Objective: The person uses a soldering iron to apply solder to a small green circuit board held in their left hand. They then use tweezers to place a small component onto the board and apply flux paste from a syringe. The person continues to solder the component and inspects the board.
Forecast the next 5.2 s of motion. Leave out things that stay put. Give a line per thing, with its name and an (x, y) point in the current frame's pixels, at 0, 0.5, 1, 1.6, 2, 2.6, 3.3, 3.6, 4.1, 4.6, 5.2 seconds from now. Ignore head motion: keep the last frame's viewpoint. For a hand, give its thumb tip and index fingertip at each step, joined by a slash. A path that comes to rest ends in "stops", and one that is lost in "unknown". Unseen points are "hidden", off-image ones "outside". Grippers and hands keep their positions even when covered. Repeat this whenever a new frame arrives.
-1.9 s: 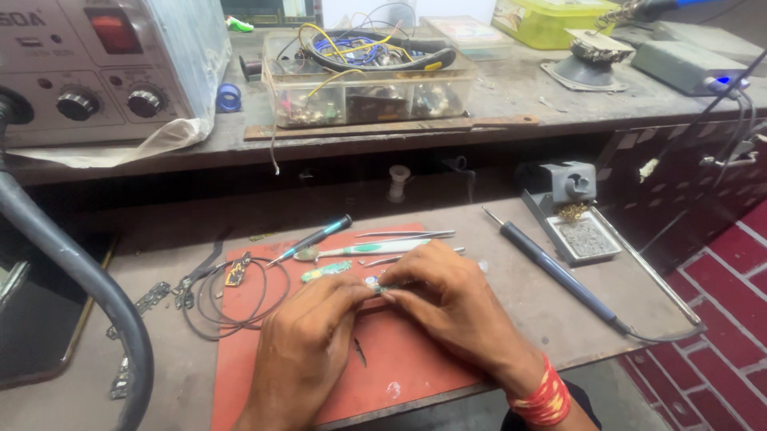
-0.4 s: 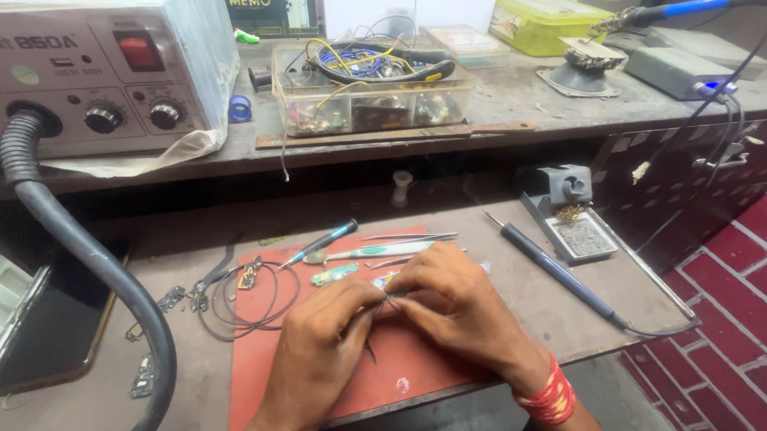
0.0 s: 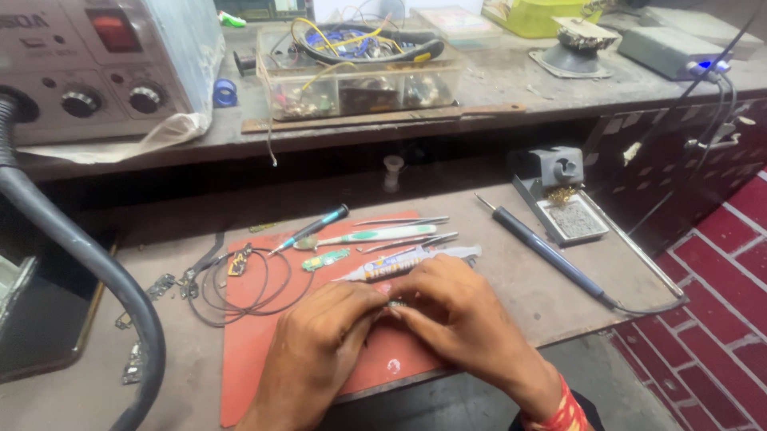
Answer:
small narrow green circuit board: (393, 303) (408, 331) (415, 348) (414, 364) (416, 362) (417, 367) (417, 370) (419, 369) (421, 370) (418, 364) (418, 363)
left hand: (374, 314)/(381, 291) (387, 343)/(392, 326) (388, 359)/(396, 348) (393, 361)/(403, 345) (402, 373)/(409, 332) (411, 397)/(417, 340) (411, 387)/(417, 347) (416, 391)/(417, 355) (423, 418)/(420, 359) (426, 404)/(419, 339) (424, 399)/(420, 335)
right hand: (396, 316)/(394, 292) (414, 343)/(421, 330) (414, 362)/(425, 346) (412, 394)/(424, 351) (422, 398)/(426, 352) (429, 389)/(428, 356) (428, 384)/(426, 351) (428, 384)/(426, 351) (432, 383)/(431, 350) (434, 383)/(427, 346) (436, 386)/(428, 344)

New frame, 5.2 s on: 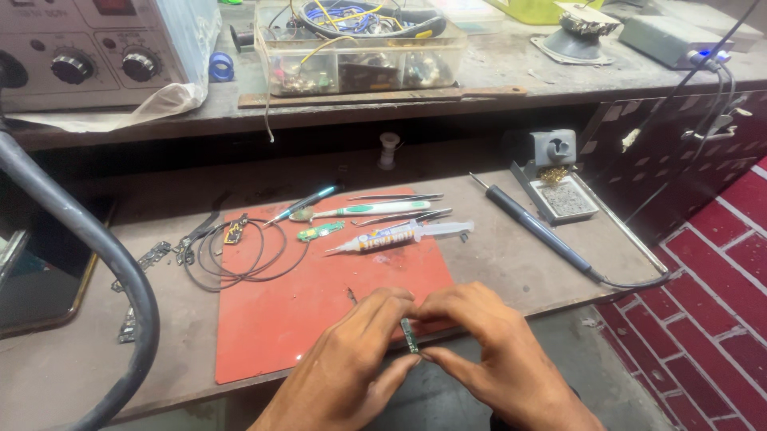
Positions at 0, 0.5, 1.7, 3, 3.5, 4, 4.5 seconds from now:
left hand: (413, 369)/(411, 307) (425, 372)/(413, 303) (399, 257)/(390, 232) (369, 133)/(366, 95) (371, 127)/(366, 98) (373, 127)/(373, 101) (376, 133)/(369, 103)
right hand: (426, 358)/(419, 317) (428, 363)/(419, 317) (416, 232)/(422, 209) (406, 105)/(422, 77) (397, 85)/(416, 57) (385, 39)/(405, 30) (377, 49)/(391, 29)

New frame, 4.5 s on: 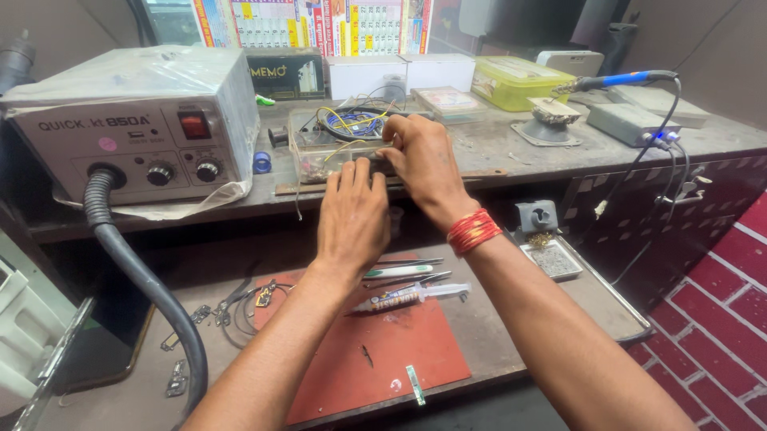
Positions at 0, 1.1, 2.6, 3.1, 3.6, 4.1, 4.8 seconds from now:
long flat rusty metal file: (393, 181) (387, 190) (399, 294) (407, 351) (409, 367) (412, 381) (414, 387)
left hand: (381, 210)/(375, 189) (372, 199)/(376, 185) (375, 311)/(379, 283) (388, 367)/(389, 336) (394, 387)/(394, 352) (386, 403)/(388, 372) (391, 405)/(374, 366)
right hand: (380, 151)/(390, 137) (381, 152)/(391, 126) (407, 307)/(401, 280) (422, 360)/(411, 333) (421, 379)/(416, 349) (427, 396)/(417, 361) (439, 398)/(428, 362)

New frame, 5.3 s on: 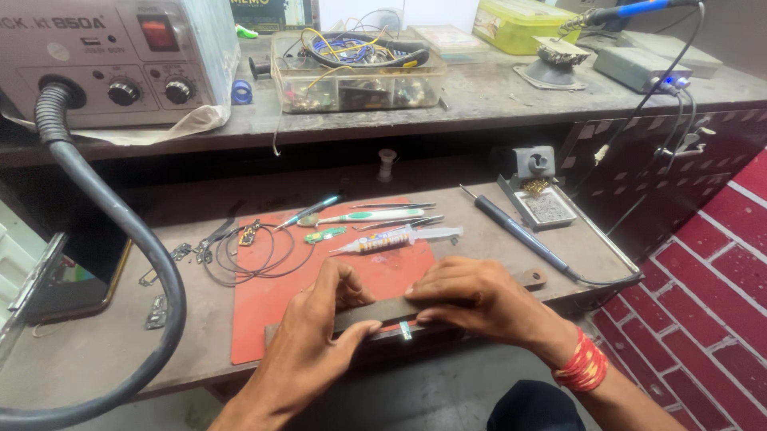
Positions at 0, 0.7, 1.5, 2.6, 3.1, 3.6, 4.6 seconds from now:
flux paste syringe: (397, 238) (397, 238) (397, 238) (397, 238) (397, 238) (399, 237) (369, 197)
left hand: (375, 325)/(353, 288) (376, 329)/(354, 292) (378, 326)/(362, 285) (314, 239)/(314, 241) (331, 254)/(330, 215) (360, 246)/(363, 219) (327, 224)/(317, 200)
right hand: (425, 320)/(412, 294) (424, 324)/(412, 300) (425, 328)/(415, 301) (437, 264)/(432, 251) (446, 244)/(439, 208) (467, 230)/(458, 197) (444, 222)/(436, 209)

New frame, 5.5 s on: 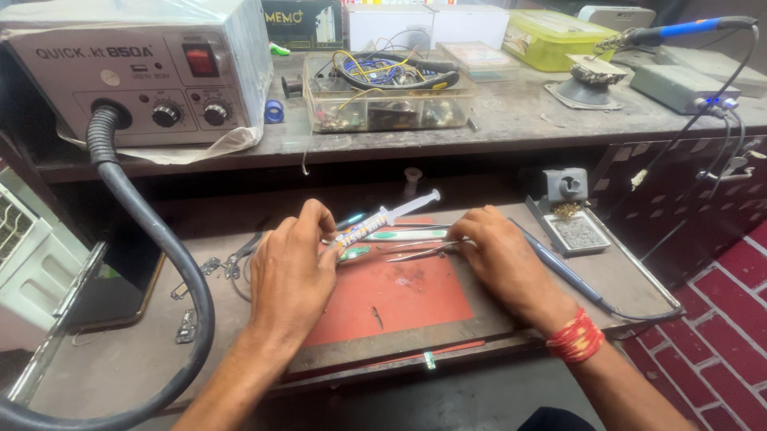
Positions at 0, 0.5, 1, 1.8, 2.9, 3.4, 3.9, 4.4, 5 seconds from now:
flux paste syringe: (378, 221) (375, 223) (387, 247) (411, 267) (409, 268) (407, 268) (403, 273) stops
curved-tip metal tweezers: (425, 249) (446, 246) (468, 230) (463, 245) (483, 204) (455, 237) (437, 249) stops
left hand: (338, 247)/(325, 227) (334, 247)/(323, 230) (340, 265)/(332, 249) (369, 275)/(363, 249) (364, 285)/(351, 248) (366, 287)/(366, 246) (357, 281)/(358, 242) (353, 286)/(354, 242) (353, 284)/(348, 234)
right hand: (461, 246)/(455, 238) (474, 243)/(472, 234) (481, 228)/(480, 217) (453, 257)/(451, 244) (473, 211)/(471, 205) (448, 243)/(451, 238) (446, 250)/(449, 240) (441, 227)/(433, 215) (438, 220)/(440, 217)

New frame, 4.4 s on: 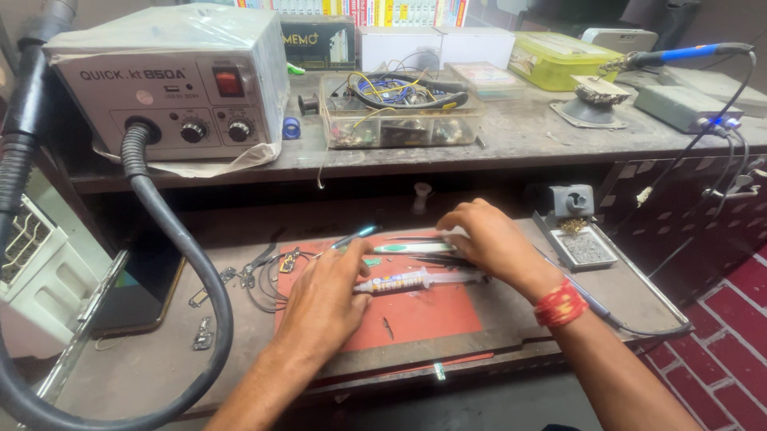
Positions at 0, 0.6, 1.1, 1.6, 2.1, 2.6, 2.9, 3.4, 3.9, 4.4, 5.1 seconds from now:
straight metal tweezers: (423, 237) (425, 234) (429, 210) (408, 245) (413, 225) (409, 224) (408, 225) (412, 225) (409, 224) stops
left hand: (365, 297)/(367, 254) (365, 295)/(361, 246) (358, 294)/(355, 243) (368, 298)/(353, 254) (368, 302)/(356, 265) (366, 304)/(354, 263) (364, 304)/(354, 252) (365, 309)/(357, 259) stops
right hand: (450, 241)/(442, 228) (446, 234)/(449, 231) (442, 200)/(450, 176) (408, 246)/(406, 232) (412, 239)/(405, 230) (409, 238)/(403, 230) (410, 239)/(403, 233) (414, 241)/(404, 233) (411, 238)/(405, 232) (409, 238)/(403, 229) (405, 238)/(398, 229)

